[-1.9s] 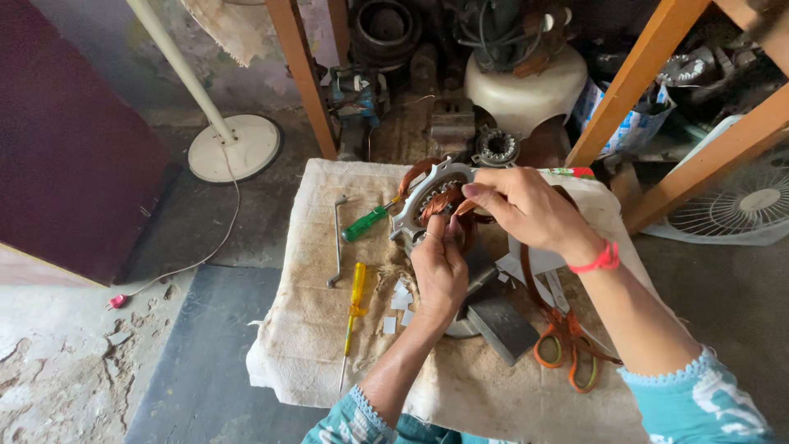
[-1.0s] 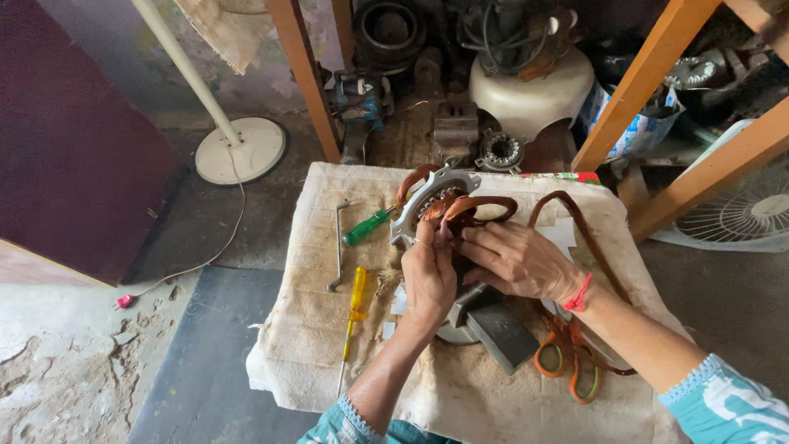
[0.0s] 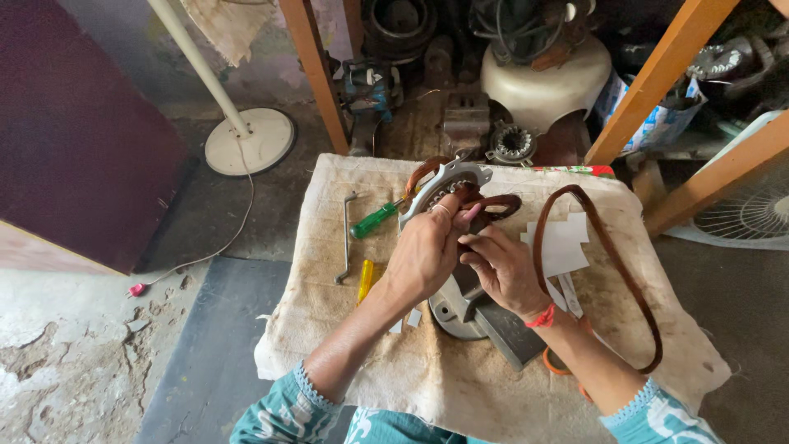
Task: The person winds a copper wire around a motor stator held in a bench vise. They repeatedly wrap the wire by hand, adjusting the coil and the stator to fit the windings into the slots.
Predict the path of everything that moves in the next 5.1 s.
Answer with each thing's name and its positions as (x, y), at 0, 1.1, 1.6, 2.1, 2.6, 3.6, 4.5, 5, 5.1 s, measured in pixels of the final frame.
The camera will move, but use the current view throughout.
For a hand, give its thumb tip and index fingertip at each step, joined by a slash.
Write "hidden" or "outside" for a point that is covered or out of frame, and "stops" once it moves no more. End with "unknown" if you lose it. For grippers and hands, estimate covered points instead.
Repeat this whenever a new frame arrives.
left hand: (466, 213)/(469, 197) (364, 174)/(347, 147) (417, 198)/(426, 181) (432, 203)/(432, 194) (425, 210)/(433, 193) (445, 187)/(447, 195) (442, 193)/(452, 181) (444, 184)/(456, 180) (436, 194)/(426, 187)
right hand: (459, 254)/(465, 240) (465, 228)/(473, 240) (457, 225)/(469, 240) (456, 227)/(466, 240) (458, 231)/(465, 245) (455, 229)/(462, 235) (454, 224)/(465, 233) (456, 235)/(466, 219) (456, 242)/(457, 222)

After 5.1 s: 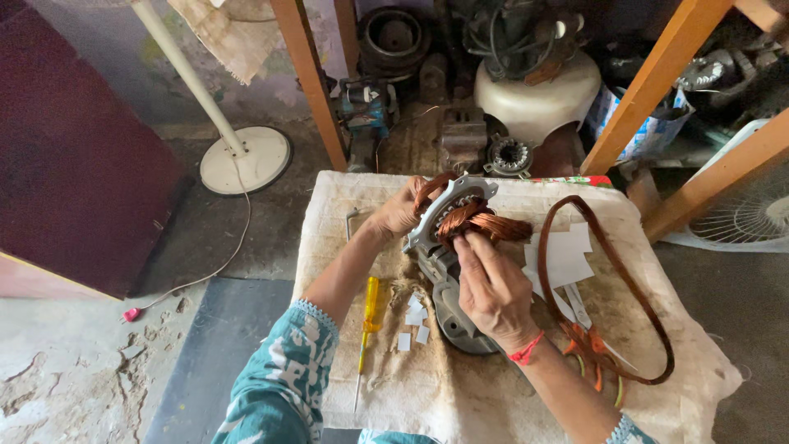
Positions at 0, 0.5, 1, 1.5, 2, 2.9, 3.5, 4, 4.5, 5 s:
left hand: (439, 208)/(428, 201) (444, 214)/(439, 212) (451, 207)/(458, 203) (446, 215)/(448, 210) (444, 203)/(443, 208) (447, 210)/(441, 213) (443, 207)/(447, 204) (446, 211)/(442, 212) (443, 207)/(432, 215) (446, 210)/(446, 207)
right hand: (462, 256)/(463, 236) (458, 263)/(463, 236) (448, 270)/(455, 232) (451, 278)/(454, 242) (497, 231)/(490, 215) (464, 260)/(470, 236) (486, 240)/(483, 234) (473, 267)/(469, 234) (473, 274)/(486, 228) (464, 249)/(471, 232)

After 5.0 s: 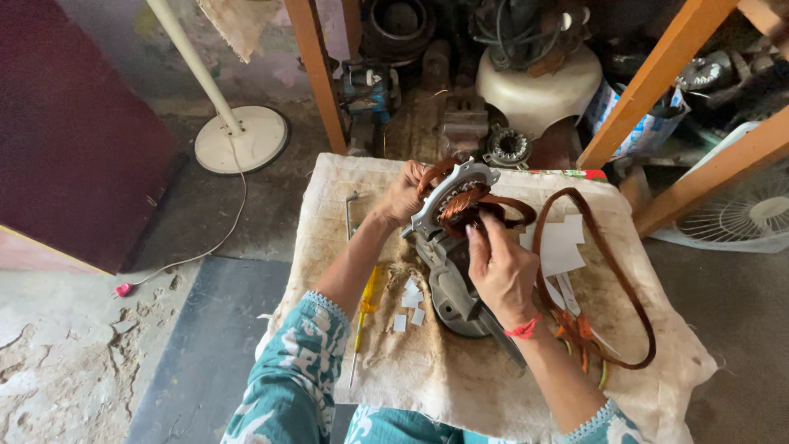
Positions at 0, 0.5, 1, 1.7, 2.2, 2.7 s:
right hand: (466, 233)/(475, 217) (470, 220)/(476, 221) (474, 216)/(480, 221) (463, 226)/(472, 217) stops

